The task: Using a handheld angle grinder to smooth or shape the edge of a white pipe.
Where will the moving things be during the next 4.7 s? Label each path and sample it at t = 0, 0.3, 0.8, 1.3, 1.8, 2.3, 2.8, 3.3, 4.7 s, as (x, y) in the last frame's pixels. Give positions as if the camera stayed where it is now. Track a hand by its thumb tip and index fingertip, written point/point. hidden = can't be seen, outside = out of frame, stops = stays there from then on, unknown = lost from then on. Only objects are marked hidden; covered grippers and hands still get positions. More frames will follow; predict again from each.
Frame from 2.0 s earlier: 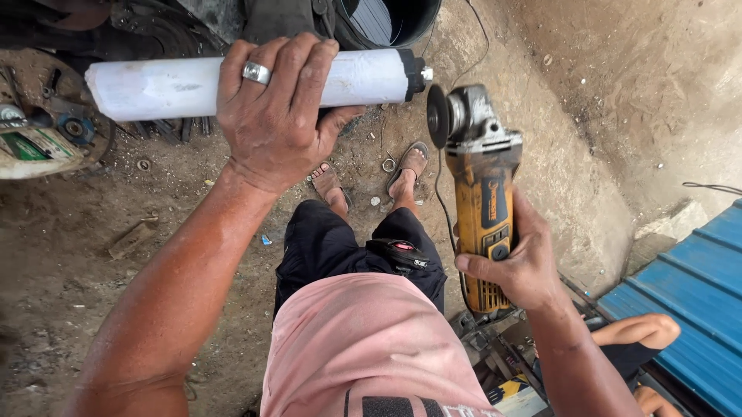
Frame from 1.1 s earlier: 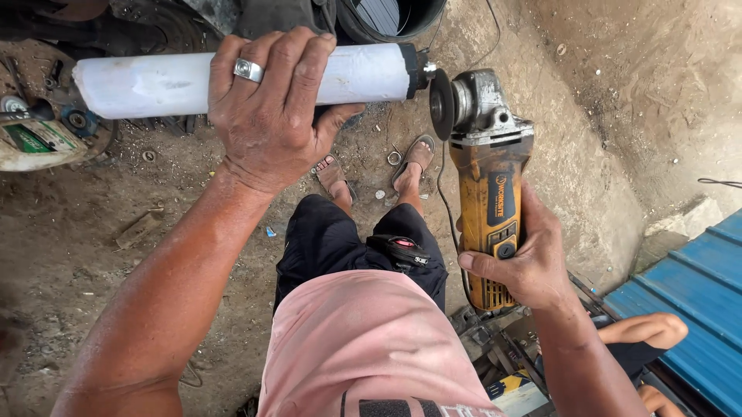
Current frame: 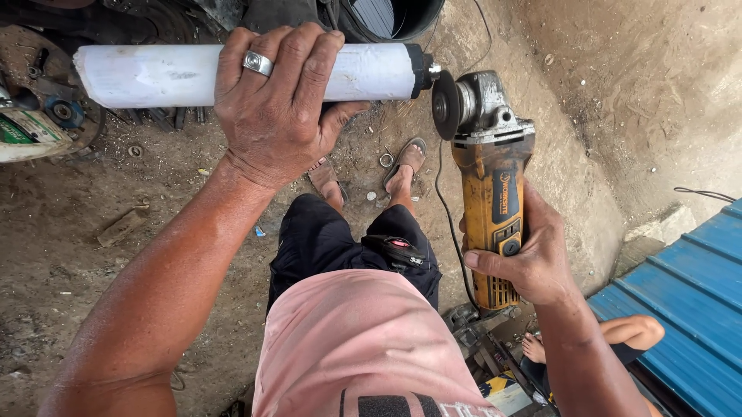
yellow corded angle grinder: (492, 189) (493, 186) (493, 182) (491, 187) (491, 191) (489, 189) (494, 182) (485, 205) (500, 217)
left hand: (375, 106)/(333, 39) (372, 102)/(332, 38) (372, 102)/(332, 38) (372, 102)/(334, 37) (372, 105)/(333, 38) (373, 106)/(333, 37) (372, 101)/(333, 36) (376, 106)/(336, 38) (173, 143)/(177, 78)
right hand: (464, 259)/(483, 186) (465, 258)/(484, 187) (465, 255)/(482, 182) (461, 258)/(482, 187) (459, 262)/(480, 194) (457, 259)/(478, 193) (461, 255)/(481, 189) (457, 265)/(477, 201) (471, 262)/(495, 203)

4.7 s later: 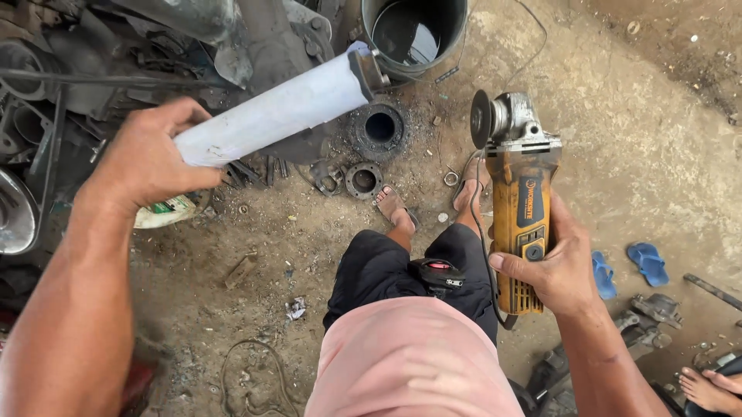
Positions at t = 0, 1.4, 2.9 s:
yellow corded angle grinder: (519, 202) (496, 191) (631, 56)
left hand: (214, 184)/(213, 136) (229, 167)/(233, 140) (229, 156)/(238, 103)
right hand: (491, 254)/(515, 188) (471, 247)/(488, 195) (616, 157)/(601, 102)

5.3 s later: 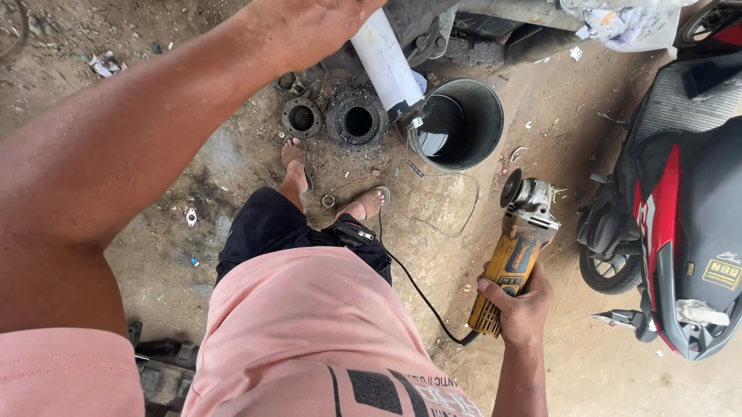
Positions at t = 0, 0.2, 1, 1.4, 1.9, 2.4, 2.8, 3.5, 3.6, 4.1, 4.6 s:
yellow corded angle grinder: (514, 255) (512, 254) (486, 202) (478, 189) (470, 185) (474, 181) (468, 186) (470, 189) (469, 189) (468, 190) (464, 193)
right hand: (480, 281)/(504, 262) (481, 279)/(503, 261) (463, 236)/(507, 190) (460, 225)/(498, 177) (460, 237)/(514, 183) (459, 237)/(517, 180) (455, 232)/(507, 179) (460, 235)/(508, 183) (458, 236)/(507, 182) (455, 242)/(505, 182) (452, 237)/(497, 180)

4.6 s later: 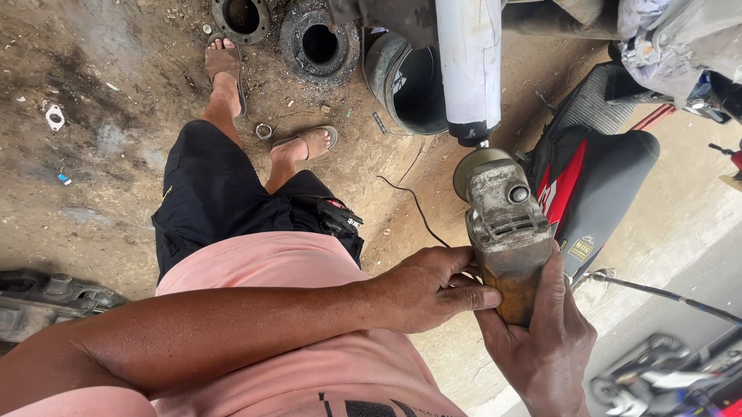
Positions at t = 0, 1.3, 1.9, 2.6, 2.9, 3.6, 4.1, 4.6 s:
white pipe with black end and metal tip: (468, 42) (468, 42) (468, 42) (417, 47) (399, 49) (399, 52) hidden hidden
yellow corded angle grinder: (509, 244) (518, 242) (540, 244) (535, 235) (536, 233) (538, 232) (532, 242) (517, 281)
left hand: (496, 297)/(503, 278) (507, 288)/(488, 272) (492, 213)/(486, 187) unknown
right hand: (484, 285)/(560, 252) (486, 287)/(558, 243) (539, 275)/(526, 234) (555, 270)/(521, 225) (556, 267)/(518, 223) (554, 267)/(525, 222) (546, 274)/(518, 233) (533, 317)/(496, 267)

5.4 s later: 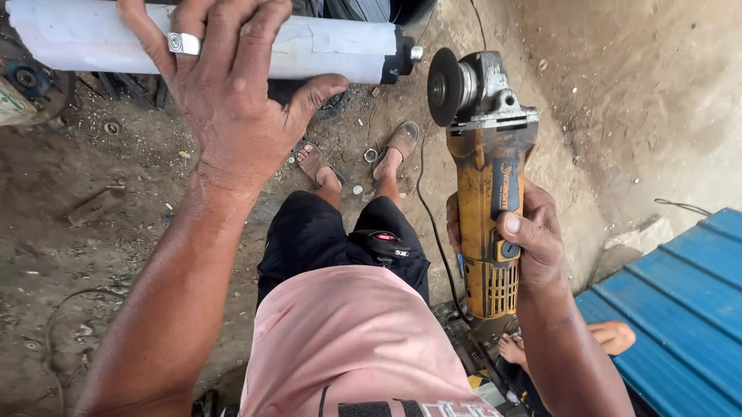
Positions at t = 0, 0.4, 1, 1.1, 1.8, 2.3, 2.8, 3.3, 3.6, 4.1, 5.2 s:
white pipe with black end and metal tip: (215, 42) (217, 42) (214, 43) (211, 43) (211, 43) (212, 45) (215, 46) (229, 46) (235, 49) (219, 60) (194, 47)
yellow corded angle grinder: (489, 181) (475, 178) (471, 177) (471, 179) (472, 182) (471, 183) (473, 183) (512, 210) (515, 228) (521, 244) (485, 226)
left hand: (359, 70)/(292, 6) (356, 70)/(293, 11) (353, 70)/(291, 11) (352, 69)/(293, 9) (354, 71)/(290, 11) (354, 72)/(290, 10) (355, 75)/(290, 11) (208, 81)/(221, 13) (137, 26)/(155, 2) (182, 122)/(179, 69) (216, 115)/(170, 36)
right hand: (503, 223)/(468, 188) (483, 219)/(455, 181) (474, 218)/(451, 185) (474, 218)/(450, 186) (475, 222)/(451, 189) (476, 221)/(450, 191) (476, 223)/(450, 192) (519, 245)/(487, 214) (523, 260)/(491, 222) (527, 276)/(498, 229) (491, 258)/(467, 212)

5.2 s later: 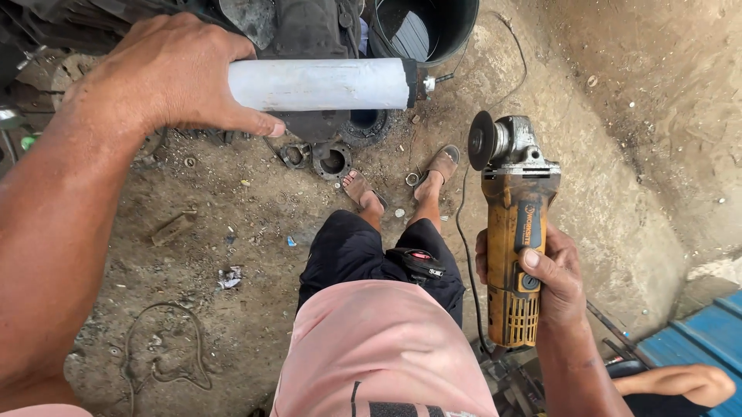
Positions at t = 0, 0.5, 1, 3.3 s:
white pipe with black end and metal tip: (261, 85) (279, 79) stops
yellow corded angle grinder: (516, 227) (504, 206) (620, 143) outside
left hand: (275, 136)/(244, 78) (355, 173)/(327, 149) (576, 303)/(569, 243) (571, 325)/(579, 325)
right hand: (522, 256)/(499, 216) (509, 239)/(486, 211) (632, 184)/(579, 158) outside

